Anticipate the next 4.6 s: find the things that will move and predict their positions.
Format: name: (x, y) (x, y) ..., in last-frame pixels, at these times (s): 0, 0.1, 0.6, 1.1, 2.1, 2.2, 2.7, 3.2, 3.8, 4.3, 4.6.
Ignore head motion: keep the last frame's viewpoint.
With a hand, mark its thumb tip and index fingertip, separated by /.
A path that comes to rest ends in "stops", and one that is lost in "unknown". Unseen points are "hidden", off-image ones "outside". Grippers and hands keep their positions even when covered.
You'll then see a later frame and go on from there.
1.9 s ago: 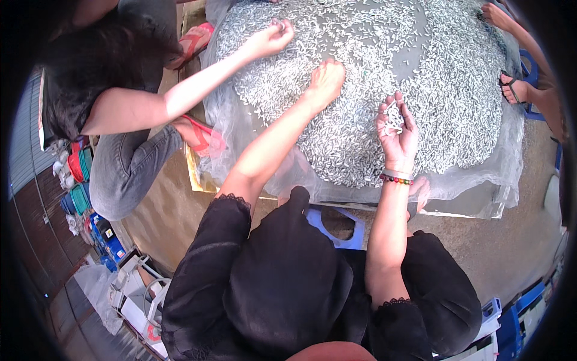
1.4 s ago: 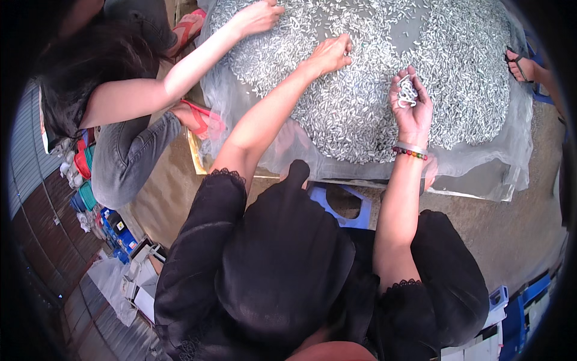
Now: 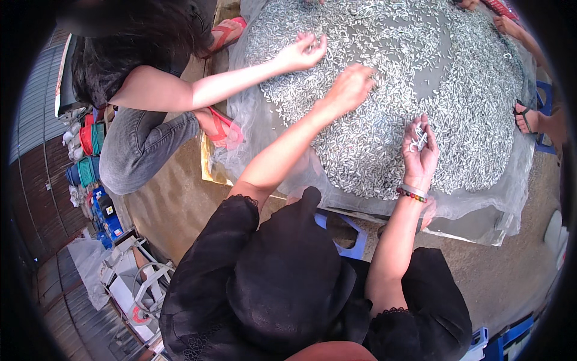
handful of small white fish: (418, 136) (426, 141) (422, 136) (422, 138) (420, 134) (423, 130) (381, 31) hidden hidden hidden hidden
left hand: (373, 85)/(372, 72) (346, 67)/(342, 54) (353, 83)/(348, 74) (349, 63)/(350, 67) (355, 77)/(357, 76) (367, 86)/(374, 85) (357, 6)/(374, 10) outside (393, 40)/(395, 26) (396, 99)/(400, 92) (365, 90)/(373, 87)
right hand: (432, 129)/(425, 116) (436, 132)/(431, 119) (431, 127)/(426, 117) (429, 129)/(424, 117) (444, 131)/(430, 110) (446, 129)/(429, 106) (454, 126)/(441, 103) (468, 130)/(454, 108) (442, 119)/(447, 107) (446, 121)/(444, 110) (456, 132)/(455, 121)

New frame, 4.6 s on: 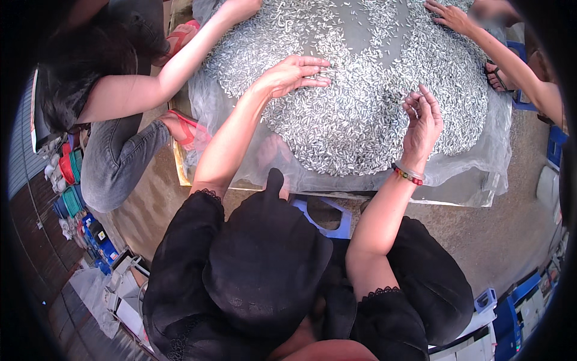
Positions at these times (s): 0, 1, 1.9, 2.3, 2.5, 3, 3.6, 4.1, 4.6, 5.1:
few long white fish: hidden hidden hidden hidden hidden (303, 83) (370, 90) (370, 97) (354, 91) (339, 93)
left hand: (322, 69)/(331, 65) (328, 73)/(329, 65) (303, 87)/(298, 79) (307, 75)/(306, 75) (313, 77)/(313, 72) (294, 64)/(296, 72) (299, 32)/(293, 30) (322, 38)/(324, 44) (346, 81)/(347, 74) (323, 63)/(334, 66)
right hand: (423, 97)/(421, 87) (387, 82)/(388, 79) (335, 98)/(340, 93) (356, 93)/(357, 83) (351, 85)/(357, 74) (358, 70)/(359, 63) (381, 73)/(373, 78) (378, 82)/(371, 68) (365, 74)/(348, 65) (346, 68)/(339, 59)

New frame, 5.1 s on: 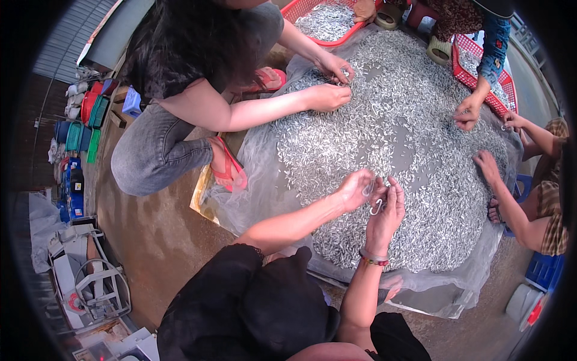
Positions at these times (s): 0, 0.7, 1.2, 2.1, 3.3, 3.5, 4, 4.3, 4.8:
left hand: (372, 174)/(378, 180) (371, 68)/(376, 69) (376, 132)/(379, 130) (386, 174)/(390, 168) (380, 110)/(381, 104) (342, 103)/(343, 101) (323, 119)/(324, 116) (325, 120)/(332, 119) (346, 109)/(358, 108)
right hand: (391, 188)/(388, 178) (429, 204)/(441, 192) (446, 240)/(459, 243) (393, 201)/(416, 190) (372, 187)/(365, 174) (410, 151)/(406, 138) (407, 199)/(410, 183) (369, 242)/(365, 226) (413, 166)/(408, 153)

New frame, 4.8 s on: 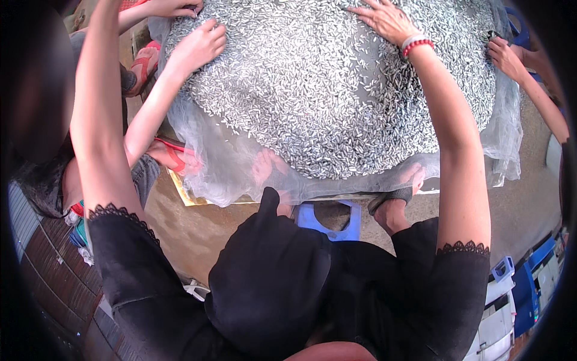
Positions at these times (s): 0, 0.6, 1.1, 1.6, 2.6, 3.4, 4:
left hand: (227, 17)/(241, 5) (350, 128)/(368, 136) (310, 41)/(318, 31) (306, 72)/(314, 64) (337, 75)/(329, 65) (255, 82)/(248, 78) (231, 132)/(230, 127)
right hand: (369, 25)/(353, 13) (414, 72)/(404, 58) (423, 68)/(435, 53) (320, 132)/(307, 115) (405, 73)/(421, 70) (294, 132)/(275, 122) (377, 55)/(363, 37)

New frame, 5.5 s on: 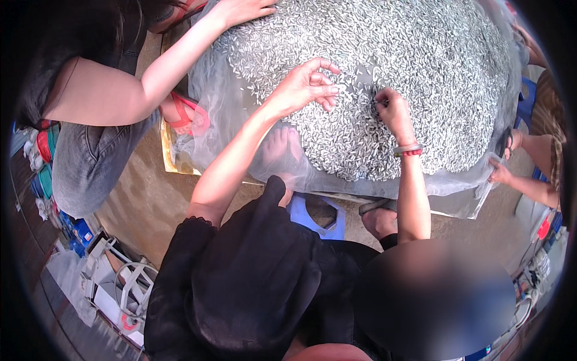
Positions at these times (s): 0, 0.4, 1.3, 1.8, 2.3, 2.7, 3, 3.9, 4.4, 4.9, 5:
few curled white fish: hidden (376, 74) (348, 81) hidden hidden hidden hidden hidden hidden hidden hidden
left hand: (337, 88)/(339, 79) (326, 94)/(334, 95) (346, 51)/(365, 60) outside (361, 88)/(371, 79) (295, 90)/(300, 87) (307, 112)/(314, 108) (274, 109)/(279, 104) (286, 119)/(297, 113) (257, 106)/(264, 94) (261, 105)/(265, 84)
right hand: (382, 97)/(382, 92) (373, 79)/(381, 76) (390, 91)/(395, 76) (434, 107)/(445, 94) (486, 124)/(484, 117) (444, 68)/(443, 73) (358, 50)/(374, 32) (381, 34)/(397, 38) (328, 125)/(315, 106) (359, 65)/(362, 63) (369, 57)/(366, 51)

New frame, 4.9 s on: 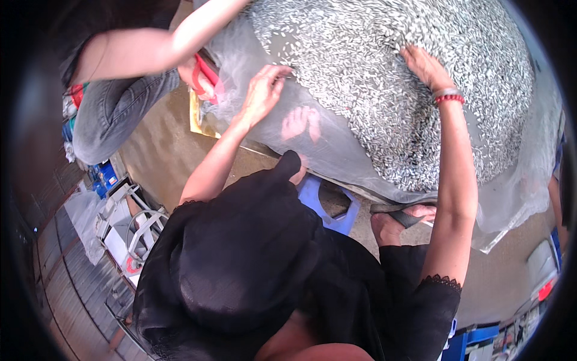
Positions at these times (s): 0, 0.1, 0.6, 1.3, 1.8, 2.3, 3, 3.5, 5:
translucent mesh net with pile of small fish: (392, 86) (392, 86) (392, 86) (392, 86) (392, 86) (392, 86) (392, 86) (421, 107) (462, 92)
left hand: (282, 81)/(290, 69) (287, 80)/(293, 59) (367, 31)/(364, 23) (358, 43)/(357, 39) outside (455, 40)/(450, 28) (354, 40)/(365, 20) (342, 126)/(340, 111) (337, 133)/(334, 118)
right hand: (398, 55)/(403, 54) (410, 48)/(409, 42) (462, 76)/(456, 55) (503, 124)/(517, 122) (496, 112)/(505, 121) (493, 101)/(507, 109) (511, 171)/(509, 158) (493, 192)/(514, 178) (535, 254)/(541, 246)

